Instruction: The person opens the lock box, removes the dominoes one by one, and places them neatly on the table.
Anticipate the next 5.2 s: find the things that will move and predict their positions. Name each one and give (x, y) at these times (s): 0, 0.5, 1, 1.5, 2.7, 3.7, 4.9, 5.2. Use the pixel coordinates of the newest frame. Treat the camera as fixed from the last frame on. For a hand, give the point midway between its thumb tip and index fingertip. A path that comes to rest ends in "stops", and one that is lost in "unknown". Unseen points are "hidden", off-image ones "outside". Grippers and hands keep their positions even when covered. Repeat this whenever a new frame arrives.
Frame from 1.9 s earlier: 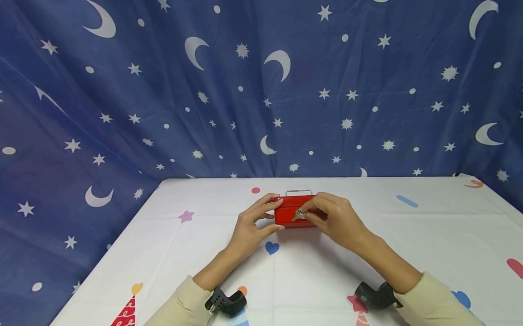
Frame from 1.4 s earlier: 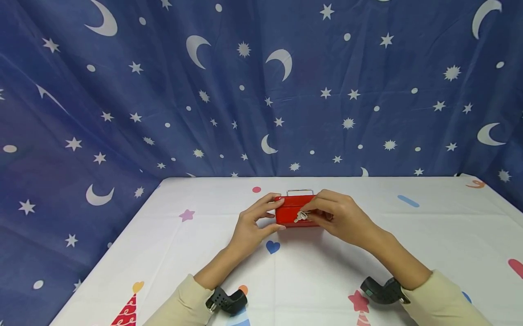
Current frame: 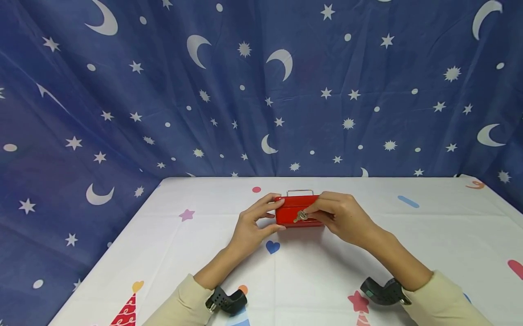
small silver keys on a ring: (302, 216) (301, 216) (303, 216) (303, 220) (305, 232) (304, 225) (304, 233) (304, 234)
right hand: (308, 217) (309, 216) (327, 197) (326, 213) (325, 218) (323, 210) (323, 215) (322, 215)

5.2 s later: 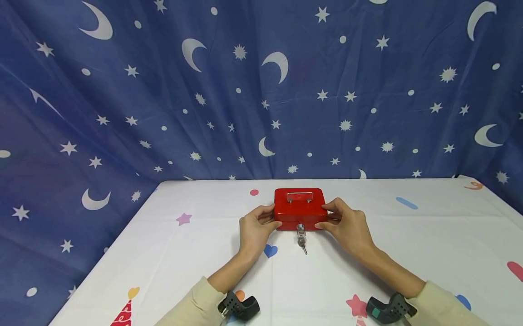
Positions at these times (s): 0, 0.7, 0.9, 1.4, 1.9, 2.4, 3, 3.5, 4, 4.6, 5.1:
right hand: (320, 218) (322, 215) (322, 215) (323, 214) (322, 212) (321, 212) (320, 213) (321, 213) (321, 214) (320, 206) (321, 206)

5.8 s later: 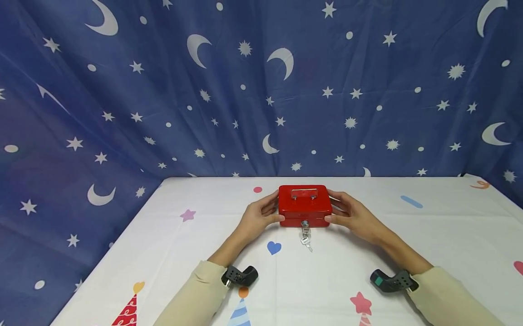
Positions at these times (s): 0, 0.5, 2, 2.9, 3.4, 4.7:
left hand: (281, 203) (281, 203) (281, 200) (280, 194) stops
right hand: (325, 205) (325, 203) (326, 201) (329, 195) (330, 192) (333, 189)

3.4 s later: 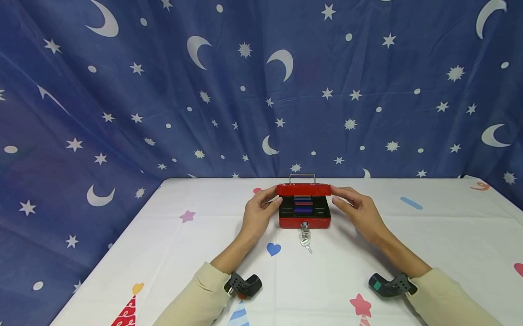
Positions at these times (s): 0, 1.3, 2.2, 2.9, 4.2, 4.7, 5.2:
right hand: (330, 194) (332, 190) (330, 188) (329, 182) (325, 186) (324, 190) (324, 190)

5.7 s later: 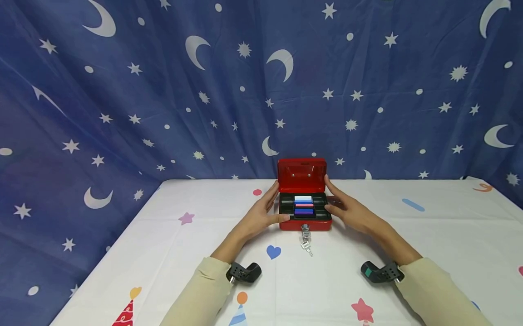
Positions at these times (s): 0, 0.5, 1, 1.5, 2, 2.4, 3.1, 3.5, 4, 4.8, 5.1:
right hand: (324, 192) (324, 191) (318, 192) (305, 199) stops

